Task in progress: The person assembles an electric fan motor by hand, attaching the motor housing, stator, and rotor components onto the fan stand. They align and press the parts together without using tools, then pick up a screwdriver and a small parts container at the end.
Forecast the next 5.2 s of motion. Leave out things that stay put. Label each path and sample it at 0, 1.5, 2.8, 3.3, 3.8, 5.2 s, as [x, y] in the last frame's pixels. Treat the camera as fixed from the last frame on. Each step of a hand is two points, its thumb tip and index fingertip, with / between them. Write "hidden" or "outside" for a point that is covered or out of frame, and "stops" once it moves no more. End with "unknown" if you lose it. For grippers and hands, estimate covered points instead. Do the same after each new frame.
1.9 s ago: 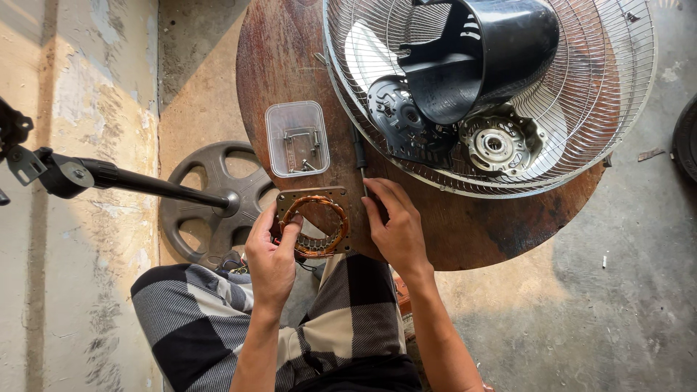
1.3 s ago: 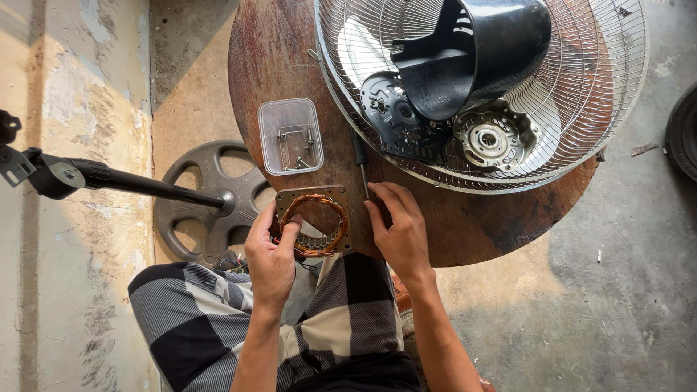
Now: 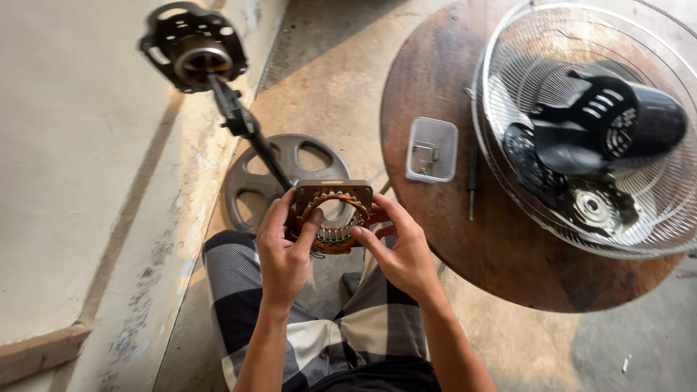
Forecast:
square motor stator with copper windings: [333, 216] [228, 107] [210, 80] stops
left hand: [317, 211]/[308, 188] [211, 129]/[182, 91] [194, 106]/[161, 58] [197, 108]/[162, 57] [204, 117]/[156, 41] [207, 117]/[163, 46]
right hand: [355, 231]/[366, 193] [263, 116]/[257, 72] [246, 95]/[240, 52] [248, 94]/[240, 48] [249, 95]/[243, 53] [241, 97]/[251, 34]

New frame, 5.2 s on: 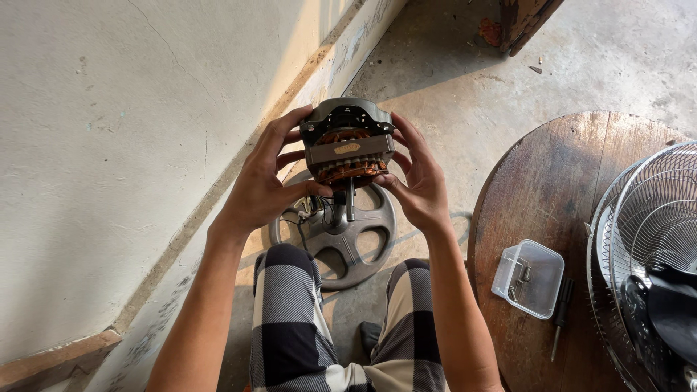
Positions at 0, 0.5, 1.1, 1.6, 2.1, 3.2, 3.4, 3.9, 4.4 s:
left hand: [331, 195]/[313, 115] [325, 184]/[313, 116] [327, 184]/[311, 116] [327, 181]/[312, 115] [339, 185]/[315, 113] [293, 110]/[321, 122] [292, 115]/[323, 122] [297, 140]/[318, 117] [293, 123]/[314, 122]
right hand: [372, 184]/[398, 118] [369, 188]/[396, 120] [369, 186]/[392, 114] [366, 183]/[392, 113] [400, 159]/[388, 112] [421, 124]/[385, 121] [417, 124]/[383, 116] stops

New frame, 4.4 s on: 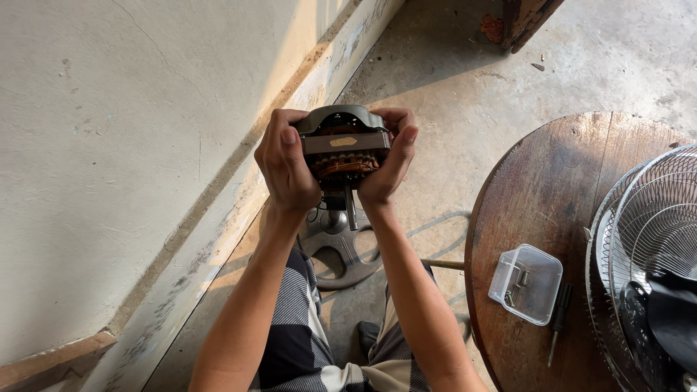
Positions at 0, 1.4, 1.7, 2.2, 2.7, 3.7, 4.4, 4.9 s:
left hand: [284, 130]/[308, 127] [287, 174]/[294, 124] [298, 180]/[285, 129] [320, 229]/[290, 195] [415, 294]/[419, 280] [534, 384]/[537, 375] outside outside
right hand: [414, 131]/[375, 120] [398, 162]/[387, 122] [376, 181]/[390, 134] [386, 208]/[398, 172] [455, 281]/[458, 257] [551, 389]/[556, 370] outside outside

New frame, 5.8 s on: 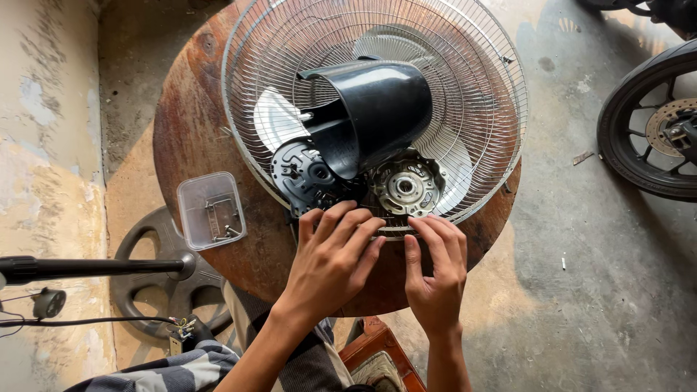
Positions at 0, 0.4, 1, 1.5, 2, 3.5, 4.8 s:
silver metal motor end cover: [406, 185] [406, 185] [406, 185] [406, 192] [403, 225] [128, 372] [118, 391]
left hand: [380, 244]/[376, 220] [408, 240]/[402, 207] [405, 227]/[404, 211] [393, 228]/[406, 211] [383, 281]/[399, 263] outside outside
right hand: [408, 236]/[412, 219] [422, 226]/[425, 211] [421, 222]/[422, 208] [431, 225]/[434, 209] [441, 238]/[461, 215] [156, 352]/[147, 321] [157, 369]/[121, 370]

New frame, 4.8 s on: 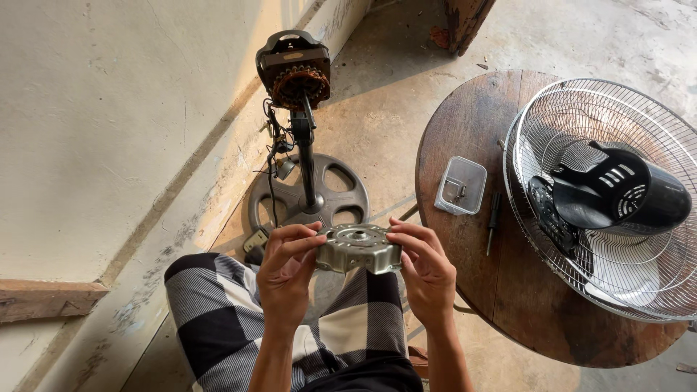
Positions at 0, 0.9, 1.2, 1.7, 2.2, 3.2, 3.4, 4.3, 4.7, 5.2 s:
silver metal motor end cover: [358, 247] [355, 252] [352, 256] [349, 252] [342, 227] [329, 185] [328, 168] [318, 125] [316, 119] [316, 113]
left hand: [323, 254]/[321, 242] [317, 253]/[303, 250] [314, 253]/[303, 248] [307, 251]/[300, 243] [297, 245]/[294, 224] [296, 206]/[285, 188] [295, 187]/[285, 173] [287, 140]/[276, 126] [289, 135]/[276, 120] [290, 128]/[276, 114]
right hand: [396, 254]/[390, 236] [393, 260]/[393, 241] [391, 262]/[389, 249] [390, 259]/[387, 237] [375, 245]/[383, 211] [359, 201]/[367, 174] [356, 184]/[363, 159] [345, 138]/[352, 116] [344, 129]/[351, 108] [343, 123]/[348, 101]

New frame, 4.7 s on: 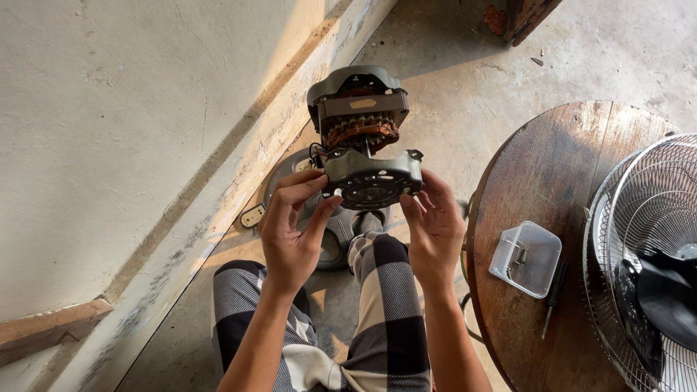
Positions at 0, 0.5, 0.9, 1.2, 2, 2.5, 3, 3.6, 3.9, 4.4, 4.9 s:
silver metal motor end cover: [370, 180] [370, 167] [366, 153] [364, 148] [364, 153] [358, 151] [358, 154] [364, 196] [365, 221] [361, 268] [350, 240]
left hand: [337, 202]/[324, 185] [338, 190]/[324, 172] [336, 172]/[321, 157] [334, 167]/[318, 145] [335, 178]/[317, 154] [330, 176]/[307, 145] [334, 178]/[312, 155] [336, 218]/[317, 206] [337, 244]/[324, 228] [341, 278]/[341, 247] [319, 264]/[304, 227]
right hand: [404, 197]/[416, 170] [401, 185]/[411, 158] [397, 168]/[408, 140] [396, 165]/[408, 135] [387, 177]/[398, 146] [386, 173]/[397, 142] [389, 178]/[400, 151] [396, 218]/[404, 190] [404, 244]/[406, 214] [379, 283]/[377, 246] [384, 270]/[399, 221]

